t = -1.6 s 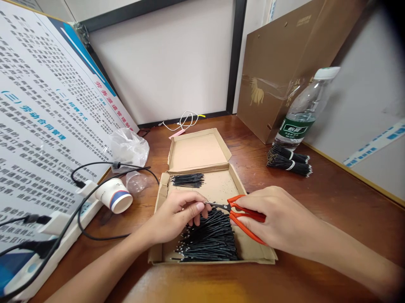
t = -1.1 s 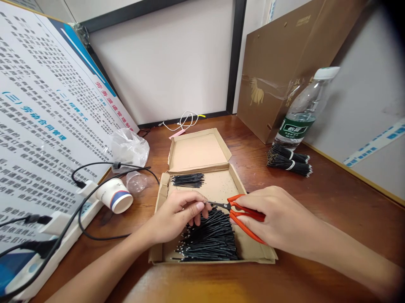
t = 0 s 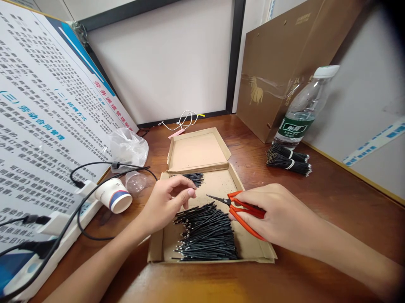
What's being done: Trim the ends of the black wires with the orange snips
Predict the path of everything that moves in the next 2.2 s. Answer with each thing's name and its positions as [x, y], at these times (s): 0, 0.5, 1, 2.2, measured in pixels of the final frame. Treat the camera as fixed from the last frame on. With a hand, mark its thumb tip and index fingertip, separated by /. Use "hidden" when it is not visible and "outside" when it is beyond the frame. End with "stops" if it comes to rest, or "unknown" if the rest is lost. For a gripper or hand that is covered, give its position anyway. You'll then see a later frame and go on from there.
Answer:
short black wire: [189, 189] [187, 186] [186, 184] [187, 176]
left hand: [195, 190]/[195, 193] [190, 188]/[192, 189] [189, 187]/[191, 186] [185, 175]/[182, 182]

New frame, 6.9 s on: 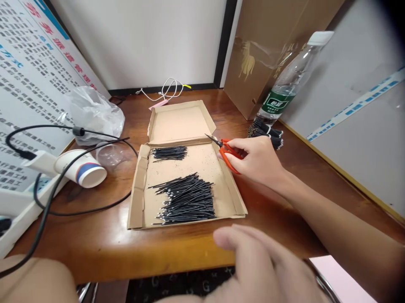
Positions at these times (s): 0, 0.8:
left hand: [285, 281]/[279, 271] [154, 155]/[164, 161]
right hand: [222, 152]/[233, 162] [228, 147]/[223, 147]

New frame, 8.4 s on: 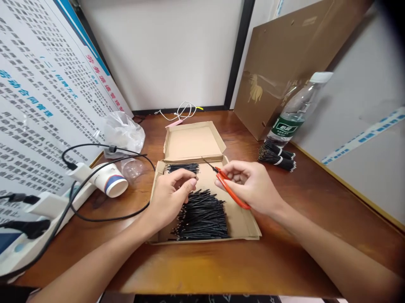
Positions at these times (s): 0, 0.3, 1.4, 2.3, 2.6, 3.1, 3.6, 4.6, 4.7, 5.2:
orange-handled snips: [226, 182] [222, 195] [220, 198] [219, 195] [218, 197] [220, 194] [218, 199] stops
right hand: [213, 186]/[218, 182] [214, 191]/[214, 195] [217, 190]/[213, 192] [218, 187]/[215, 190] [218, 190]/[213, 189] [220, 188]/[217, 188] [217, 192]/[215, 195] stops

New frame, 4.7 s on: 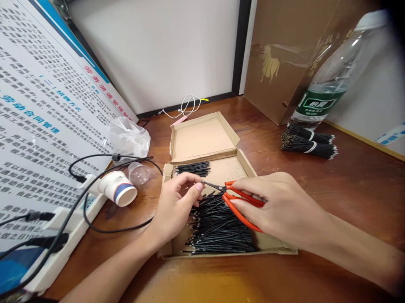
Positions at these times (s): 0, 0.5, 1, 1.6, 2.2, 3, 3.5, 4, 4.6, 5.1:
orange-handled snips: [235, 197] [235, 196] [235, 197] [235, 195] [239, 189] [241, 181] [240, 183] [236, 195] stops
short black wire: [199, 183] [200, 184] [200, 184] [200, 185] [192, 179] hidden hidden hidden hidden hidden
short black wire: hidden hidden hidden hidden hidden hidden [206, 195] [199, 184] stops
left hand: [203, 183]/[204, 187] [204, 184]/[203, 187] [205, 184]/[204, 188] [206, 185]/[205, 188] [198, 181]/[197, 183] [207, 196]/[209, 195] [204, 191]/[206, 197] [203, 184]/[202, 187] stops
right hand: [233, 194]/[229, 195] [233, 193]/[232, 198] [234, 193]/[231, 198] [233, 192]/[230, 195] [236, 186]/[236, 190] [239, 180]/[240, 184] [238, 182]/[238, 186] [237, 195]/[237, 200] [236, 196]/[241, 204] [236, 197]/[237, 200]

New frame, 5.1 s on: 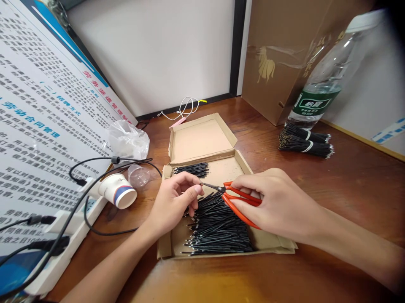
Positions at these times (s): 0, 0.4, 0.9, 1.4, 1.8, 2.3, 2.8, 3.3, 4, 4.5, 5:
left hand: [204, 187]/[202, 188] [205, 188]/[203, 190] [203, 188]/[203, 190] [204, 188]/[204, 191] [204, 188]/[203, 192] [204, 188]/[204, 193] [206, 188]/[205, 195] [204, 188]/[207, 196] [206, 187]/[206, 195] [206, 188]/[207, 197] [202, 185]/[203, 190]
right hand: [234, 197]/[235, 201] [233, 197]/[234, 202] [233, 193]/[230, 194] [233, 196]/[236, 203] [232, 193]/[237, 203] [233, 197]/[234, 201] [233, 197]/[232, 199] [234, 194]/[238, 201] [235, 196]/[235, 202] [232, 194]/[229, 194] [232, 196]/[232, 197]

